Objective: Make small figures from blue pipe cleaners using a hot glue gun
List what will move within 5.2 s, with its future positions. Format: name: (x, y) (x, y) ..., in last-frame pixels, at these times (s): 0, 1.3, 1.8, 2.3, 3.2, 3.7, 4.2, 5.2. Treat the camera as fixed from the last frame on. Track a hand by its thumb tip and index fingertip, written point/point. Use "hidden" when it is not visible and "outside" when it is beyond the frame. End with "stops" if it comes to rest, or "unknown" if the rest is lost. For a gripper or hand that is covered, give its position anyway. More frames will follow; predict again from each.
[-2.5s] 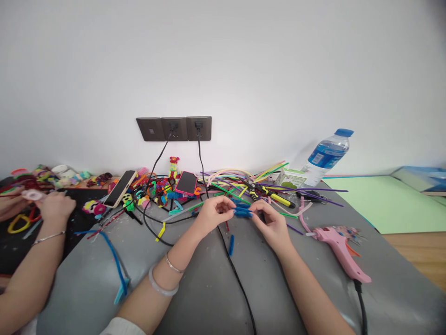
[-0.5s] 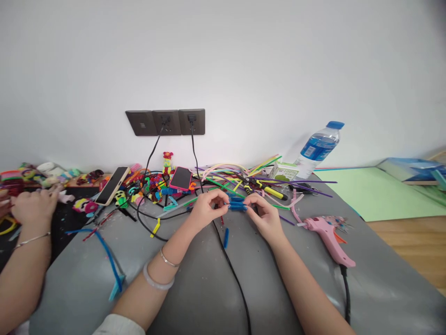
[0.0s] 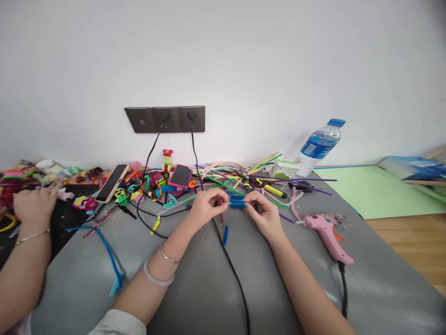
blue pipe cleaner figure: (236, 202) (237, 201) (236, 200) (237, 200) (233, 198) (228, 194) stops
pink hot glue gun: (325, 231) (325, 231) (325, 231) (325, 231) (325, 231) (329, 233) (313, 229) (264, 219)
left hand: (228, 204)/(228, 203) (227, 203)/(230, 201) (228, 202)/(230, 198) (229, 203)/(232, 197) (229, 202)/(231, 197) (227, 198)/(227, 193) (228, 195)/(225, 191) (225, 199)/(229, 193)
right hand: (244, 202)/(244, 203) (245, 202)/(244, 202) (245, 202)/(244, 202) (245, 202)/(244, 201) (289, 214)/(293, 204) (320, 238)/(335, 237) unknown

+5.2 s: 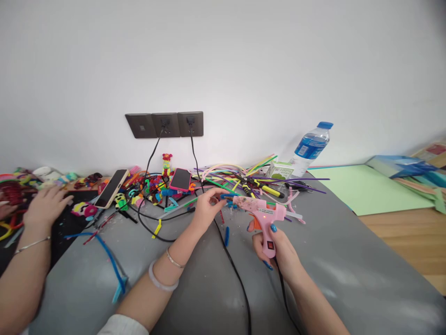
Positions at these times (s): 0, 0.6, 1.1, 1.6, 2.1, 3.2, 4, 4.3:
blue pipe cleaner figure: (228, 196) (227, 197) (227, 198) (227, 197) (227, 196) (217, 187) (222, 191) (227, 196)
pink hot glue gun: (264, 216) (263, 215) (265, 215) (267, 213) (271, 214) (379, 230) (339, 227) (339, 227)
left hand: (225, 201)/(228, 194) (226, 201)/(230, 196) (226, 200)/(229, 195) (226, 199)/(227, 194) (227, 199)/(227, 195) (216, 191)/(215, 187) (222, 195)/(221, 191) (226, 200)/(226, 194)
right hand: (269, 223)/(248, 231) (266, 223)/(249, 232) (269, 223)/(255, 234) (271, 223)/(258, 235) (275, 225)/(264, 238) (369, 239)/(369, 250) (233, 235)/(235, 239) (241, 230)/(238, 236)

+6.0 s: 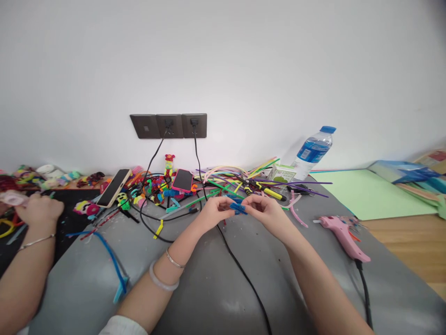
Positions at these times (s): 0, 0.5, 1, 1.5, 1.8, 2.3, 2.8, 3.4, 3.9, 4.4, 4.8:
left hand: (240, 214)/(238, 211) (240, 210)/(238, 208) (240, 211)/(237, 212) (237, 207)/(237, 204) (238, 206)/(238, 204) (236, 205)/(237, 202) (236, 203)/(238, 199) (233, 204)/(235, 199) stops
right hand: (240, 205)/(242, 210) (238, 204)/(240, 208) (238, 205)/(239, 211) (243, 203)/(241, 207) (243, 205)/(242, 208) (242, 205)/(242, 206) (243, 207)/(242, 203) (247, 206)/(245, 204) stops

